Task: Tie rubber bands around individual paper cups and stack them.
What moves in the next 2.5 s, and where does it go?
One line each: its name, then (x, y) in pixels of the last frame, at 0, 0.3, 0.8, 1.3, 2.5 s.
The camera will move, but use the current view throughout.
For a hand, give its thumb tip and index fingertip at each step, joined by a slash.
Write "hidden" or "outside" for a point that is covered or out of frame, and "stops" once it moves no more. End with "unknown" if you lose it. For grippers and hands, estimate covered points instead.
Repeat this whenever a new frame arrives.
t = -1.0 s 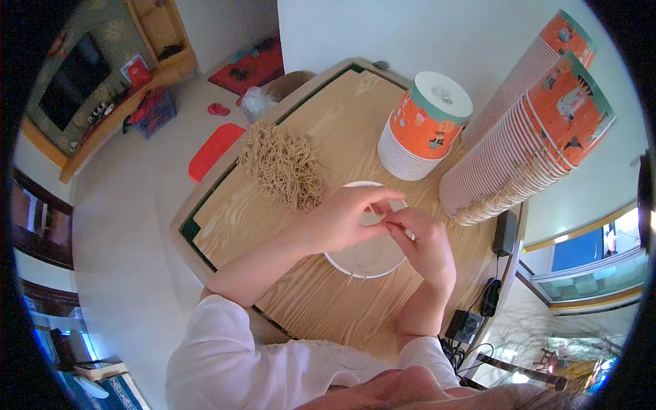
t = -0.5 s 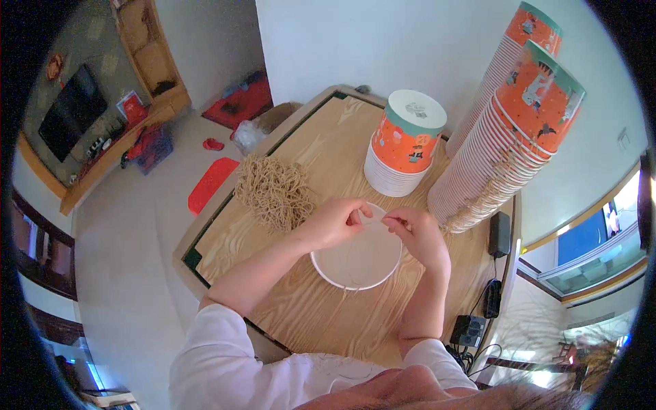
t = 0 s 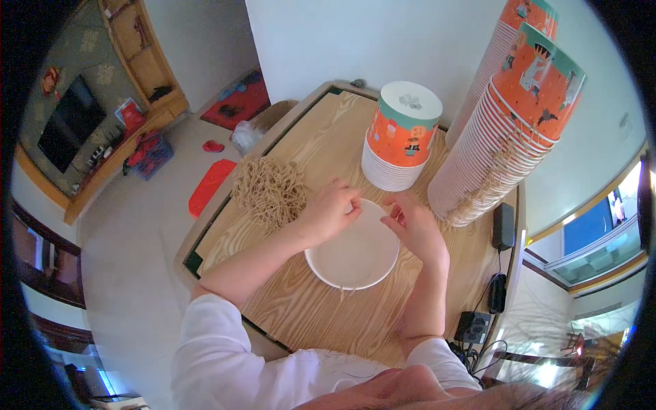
white-lined paper cup: (352, 246) (345, 248) (345, 248) (341, 250) (353, 293)
thin tan rubber band: (346, 244) (347, 246) (345, 246) (345, 247) (347, 275)
left hand: (357, 215)/(353, 210) (351, 215)/(345, 211) (348, 217)/(345, 213) (353, 216)/(347, 212) (355, 236)/(349, 231)
right hand: (387, 214)/(391, 200) (384, 223)/(385, 214) (385, 224)/(385, 217) (384, 228)/(385, 220) (377, 224)/(376, 221)

